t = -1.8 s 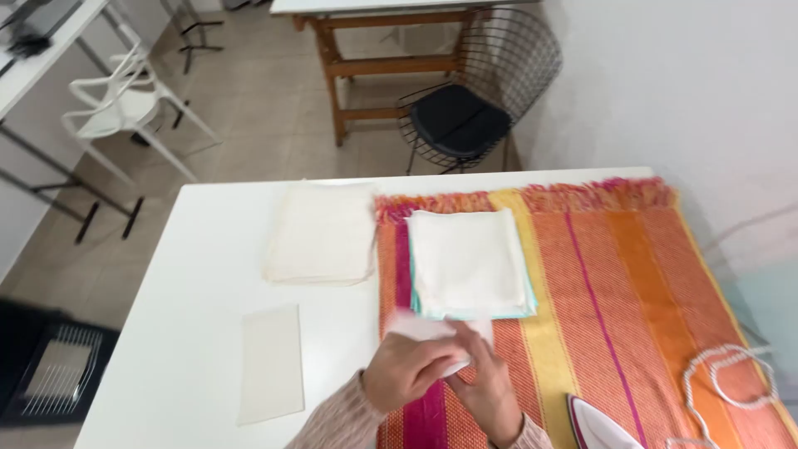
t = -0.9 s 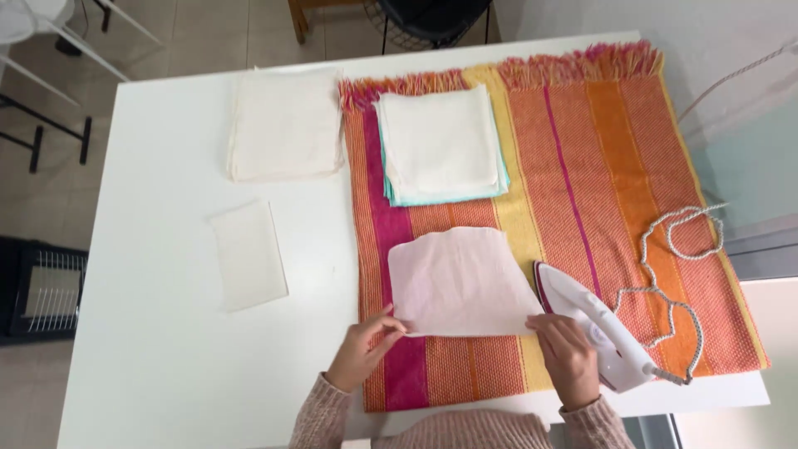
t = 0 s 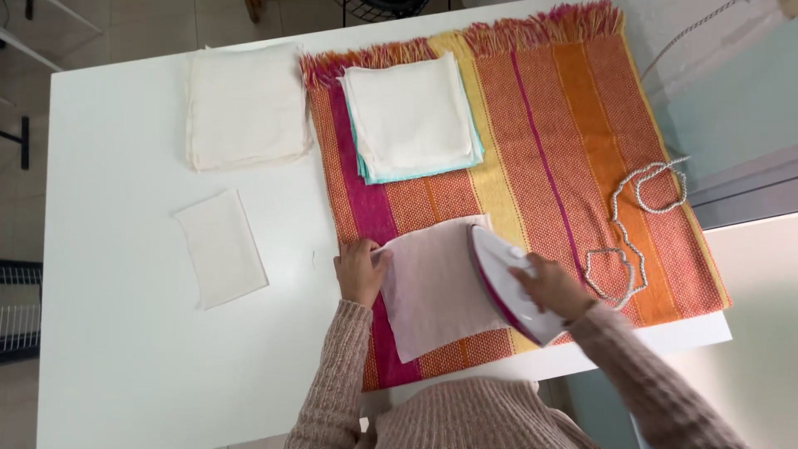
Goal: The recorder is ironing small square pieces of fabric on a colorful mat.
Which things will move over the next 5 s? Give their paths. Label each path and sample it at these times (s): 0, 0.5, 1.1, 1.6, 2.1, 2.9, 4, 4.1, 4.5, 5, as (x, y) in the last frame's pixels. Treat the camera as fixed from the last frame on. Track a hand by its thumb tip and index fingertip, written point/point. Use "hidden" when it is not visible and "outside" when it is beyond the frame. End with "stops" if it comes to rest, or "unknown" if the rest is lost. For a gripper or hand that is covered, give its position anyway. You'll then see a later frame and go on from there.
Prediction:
thin white fabric square: (439, 287) (427, 292) (425, 290) (442, 280) (444, 278) (460, 282) (449, 268) (450, 281) (451, 300) (452, 306)
white and magenta corded iron: (515, 284) (455, 276) (456, 273) (411, 324) (502, 309) (613, 282) stops
left hand: (390, 255)/(377, 252) (377, 247)/(372, 250) (375, 247)/(371, 251) (331, 251)/(319, 238) (419, 240)/(417, 217) (488, 226)/(491, 225) (399, 329)/(409, 326) (406, 343)/(412, 341) (405, 351)/(415, 332) (399, 257)/(391, 247)
right hand: (514, 272)/(524, 272) (447, 269)/(461, 269) (448, 261)/(463, 263) (398, 329)/(414, 318) (484, 305)/(504, 295) (503, 277)/(518, 231) (526, 318)/(519, 316) (526, 332)/(518, 330) (524, 345)/(524, 336) (480, 248)/(480, 234)

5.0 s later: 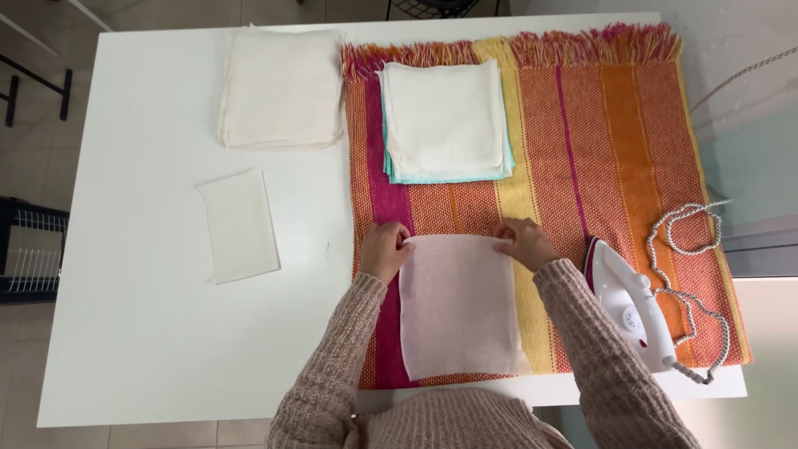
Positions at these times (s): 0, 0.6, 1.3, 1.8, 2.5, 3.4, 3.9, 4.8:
white and magenta corded iron: (631, 308) (631, 308) (631, 308) (631, 308) (625, 306) (571, 248) (552, 237) (507, 228)
left hand: (411, 250)/(405, 240) (399, 244)/(403, 239) (396, 245)/(403, 243) (462, 245)/(468, 228) (507, 271)/(502, 237) (494, 266)/(498, 237) (456, 237)/(459, 235) (398, 241)/(406, 239)
right hand: (495, 252)/(497, 238) (501, 241)/(502, 232) (514, 245)/(510, 242) (516, 245)/(507, 240) (626, 294)/(652, 287) (569, 255)/(578, 235) (550, 246)/(560, 225) (504, 239)/(520, 222)

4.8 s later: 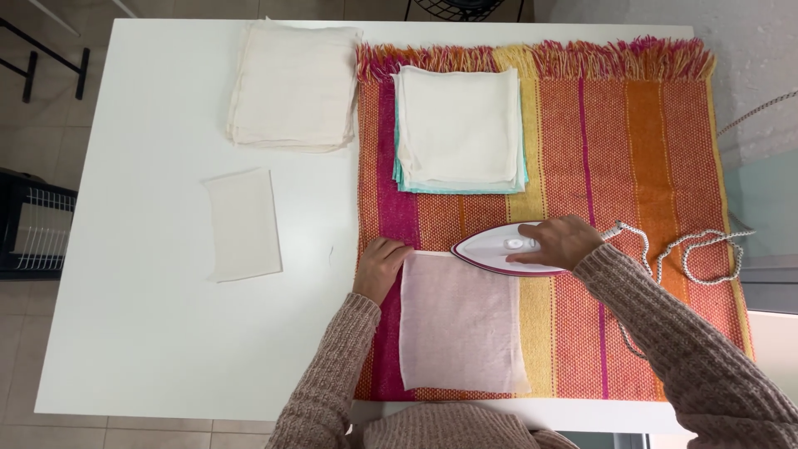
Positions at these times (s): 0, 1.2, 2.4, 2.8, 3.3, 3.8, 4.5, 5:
white and magenta corded iron: (516, 249) (431, 243) (541, 267) (540, 263) (441, 257) (523, 259) (606, 265) (606, 265)
left hand: (403, 253)/(410, 251) (359, 269)/(371, 277) (414, 272)/(404, 239) (412, 271)/(399, 240) (375, 269)/(356, 242) (403, 245)/(402, 227) (418, 251)/(416, 247) (416, 253)/(415, 246)
right hand: (512, 259)/(530, 242) (420, 245)/(438, 227) (531, 269)/(547, 247) (530, 258)/(548, 243) (426, 259)/(445, 239) (504, 251)/(527, 237) (451, 248)/(447, 228) (507, 256)/(507, 246)

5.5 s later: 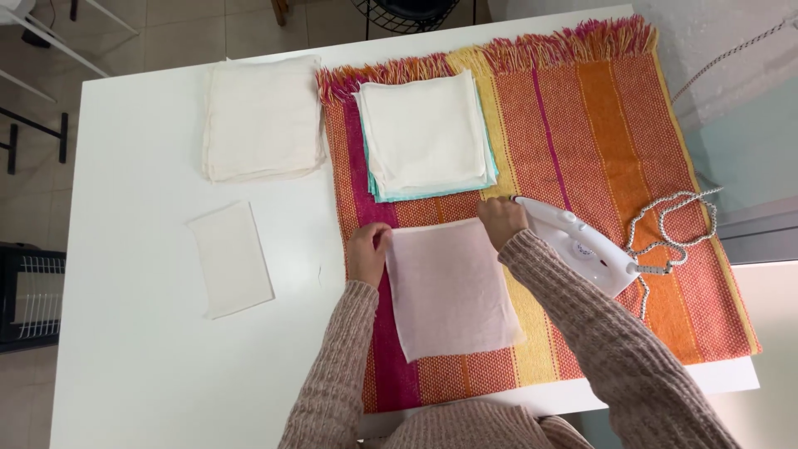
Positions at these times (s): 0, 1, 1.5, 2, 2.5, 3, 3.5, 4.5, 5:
thin white fabric square: (450, 289) (450, 274) stops
white and magenta corded iron: (580, 246) (580, 246) (580, 246) (580, 246) (580, 246) (580, 246) (572, 242) (583, 356) (538, 341)
left hand: (389, 233)/(390, 229) (407, 343)/(415, 336) (443, 338)/(446, 328) (408, 342)/(416, 337) (408, 338)/(410, 333) (495, 365)/(508, 347) (508, 387)/(511, 340) (502, 385)/(512, 344) (435, 346)/(436, 328)
right hand: (491, 212)/(489, 216) (524, 333)/(520, 333) (518, 332)/(519, 328) (517, 334)/(517, 330) (517, 327)/(525, 324) (512, 323)/(523, 321) (575, 239)/(574, 238) (584, 365)/(597, 352) (540, 356)/(553, 337)

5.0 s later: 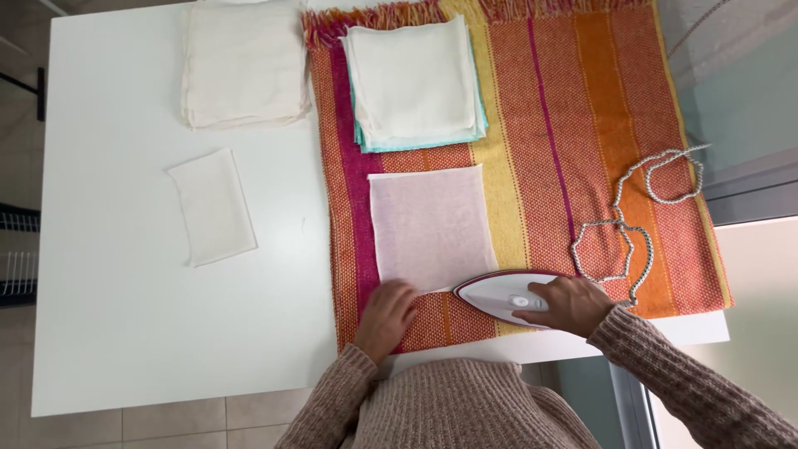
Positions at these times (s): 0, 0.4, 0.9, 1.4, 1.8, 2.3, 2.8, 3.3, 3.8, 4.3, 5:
white and magenta corded iron: (520, 298) (507, 298) (468, 297) (442, 304) (431, 307) (450, 307) (501, 304) (534, 302) (445, 310) (553, 276) (532, 144)
left hand: (420, 305)/(420, 287) (393, 298)/(390, 297) (390, 294)/(383, 297) (366, 286)/(365, 282) (351, 294)/(347, 282) (388, 322)/(386, 299) (390, 322)/(386, 296) (388, 320)/(385, 296) (385, 320)/(380, 297) (380, 302)/(375, 283) (393, 299)/(376, 280)
right hand: (522, 313)/(535, 295) (511, 311)/(525, 295) (472, 310)/(489, 292) (446, 317)/(463, 295) (431, 311)/(451, 293) (452, 314)/(473, 296) (505, 310)/(523, 298) (531, 304)/(550, 303) (449, 313)/(470, 296) (558, 260)/(580, 255) (375, 180)/(371, 166)

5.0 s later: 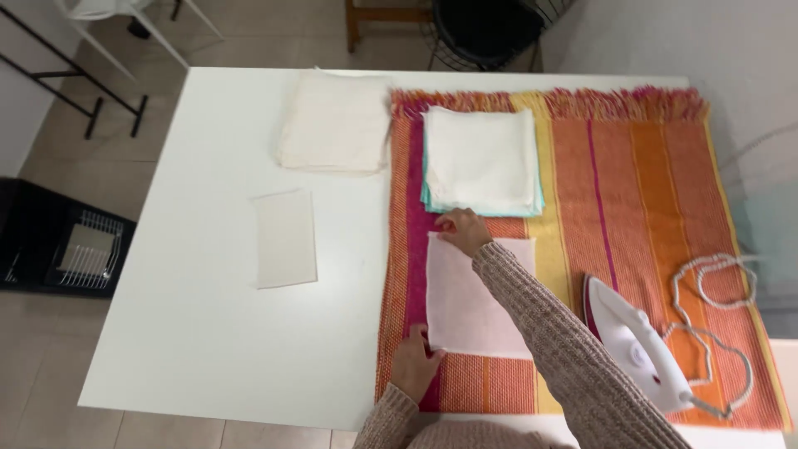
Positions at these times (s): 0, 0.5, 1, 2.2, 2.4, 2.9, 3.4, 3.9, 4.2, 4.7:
thin white fabric square: (474, 297) (481, 254) (495, 141) (480, 145) (478, 153) (484, 145) stops
left hand: (439, 353)/(425, 331) (431, 268)/(426, 266) (454, 99)/(449, 90) (434, 169)/(438, 174) (431, 180)/(431, 182) (376, 139)/(378, 133) (378, 154)/(380, 144) (374, 147)/(375, 139) stops
right hand: (440, 237)/(439, 225) (511, 188)/(510, 182) (559, 95)/(564, 90) (527, 171)/(532, 174) (524, 182)/(531, 180) (515, 176)/(523, 178) (506, 209)/(511, 207) (507, 229)/(510, 227) (505, 228)/(506, 228) (503, 236)/(505, 235)

